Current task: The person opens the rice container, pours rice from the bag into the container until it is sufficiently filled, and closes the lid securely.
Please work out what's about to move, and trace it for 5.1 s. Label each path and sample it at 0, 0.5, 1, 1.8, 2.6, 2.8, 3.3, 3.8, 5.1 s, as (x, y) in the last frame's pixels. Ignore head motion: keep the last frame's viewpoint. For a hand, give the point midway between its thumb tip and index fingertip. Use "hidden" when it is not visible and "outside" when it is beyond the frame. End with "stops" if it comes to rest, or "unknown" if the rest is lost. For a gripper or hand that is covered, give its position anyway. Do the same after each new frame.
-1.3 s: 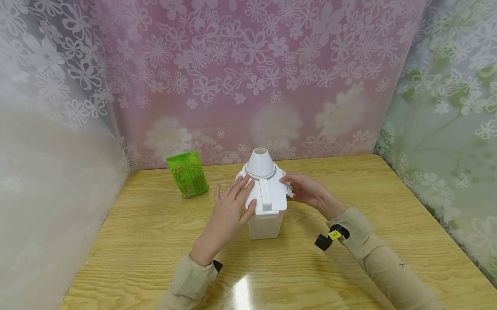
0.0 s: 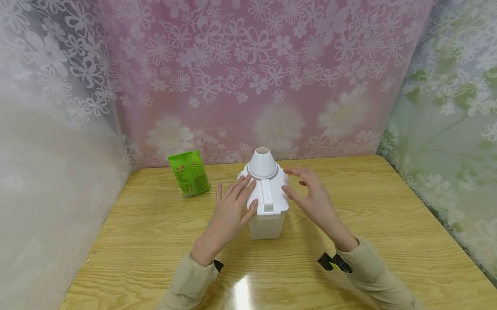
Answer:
right hand: (288, 180) (282, 195) (283, 195) (286, 193) (289, 186) (291, 184) (292, 181) (287, 194) (292, 181)

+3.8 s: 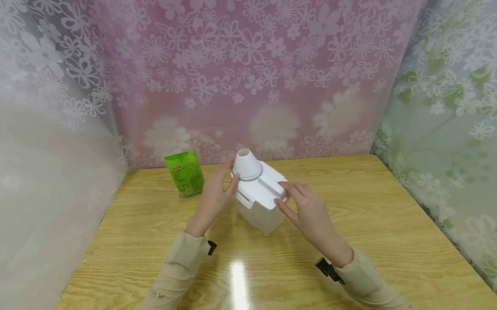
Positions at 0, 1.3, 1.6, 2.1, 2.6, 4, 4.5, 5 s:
left hand: (241, 167) (239, 180) (241, 182) (240, 185) (240, 185) (231, 187) stops
right hand: (282, 193) (287, 180) (288, 178) (283, 178) (264, 185) (263, 186) unknown

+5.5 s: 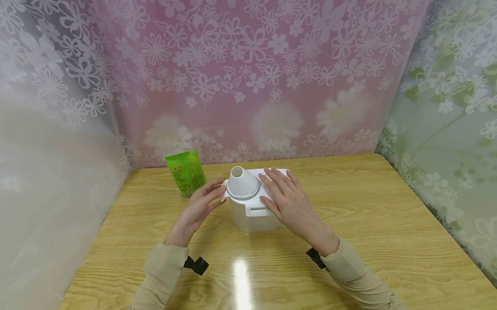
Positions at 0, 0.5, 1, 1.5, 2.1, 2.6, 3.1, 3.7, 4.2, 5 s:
left hand: (230, 184) (235, 178) (248, 182) stops

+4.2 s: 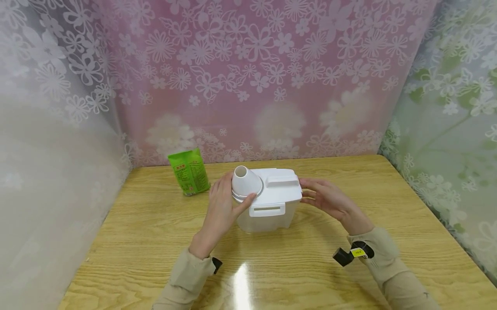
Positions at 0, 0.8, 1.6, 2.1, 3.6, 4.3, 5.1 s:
right hand: (302, 183) (301, 184) (301, 186) (300, 182) (299, 173) (279, 184) (275, 182)

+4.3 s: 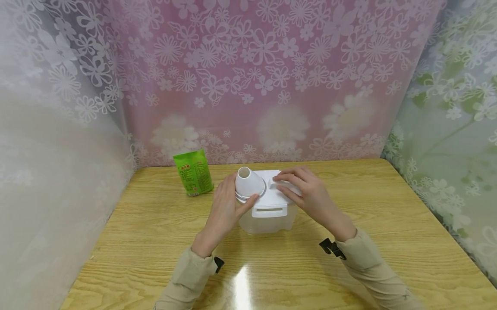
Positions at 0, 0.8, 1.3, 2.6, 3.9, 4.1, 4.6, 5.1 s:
translucent plastic rice container: (268, 220) (268, 219) (268, 219) (268, 210) (269, 204) stops
white lid with cone spout: (268, 189) (268, 188) (269, 189) (283, 176) (331, 170) (336, 174) (334, 187) (331, 197)
right hand: (282, 185) (279, 183) (279, 183) (298, 170) (347, 170) (352, 174) (346, 183) (343, 193)

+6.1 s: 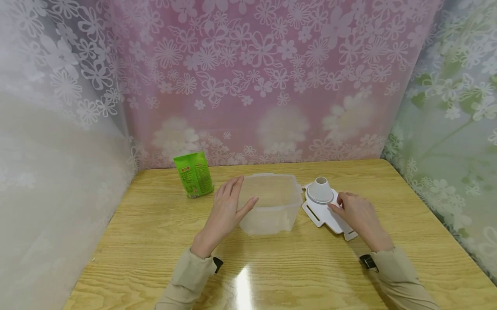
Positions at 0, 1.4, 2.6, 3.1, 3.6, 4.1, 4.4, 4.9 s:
left hand: (255, 186) (255, 186) (251, 182) (221, 168) (192, 175) (194, 179) (197, 178) (202, 178)
right hand: (339, 206) (300, 185) (288, 187) stops

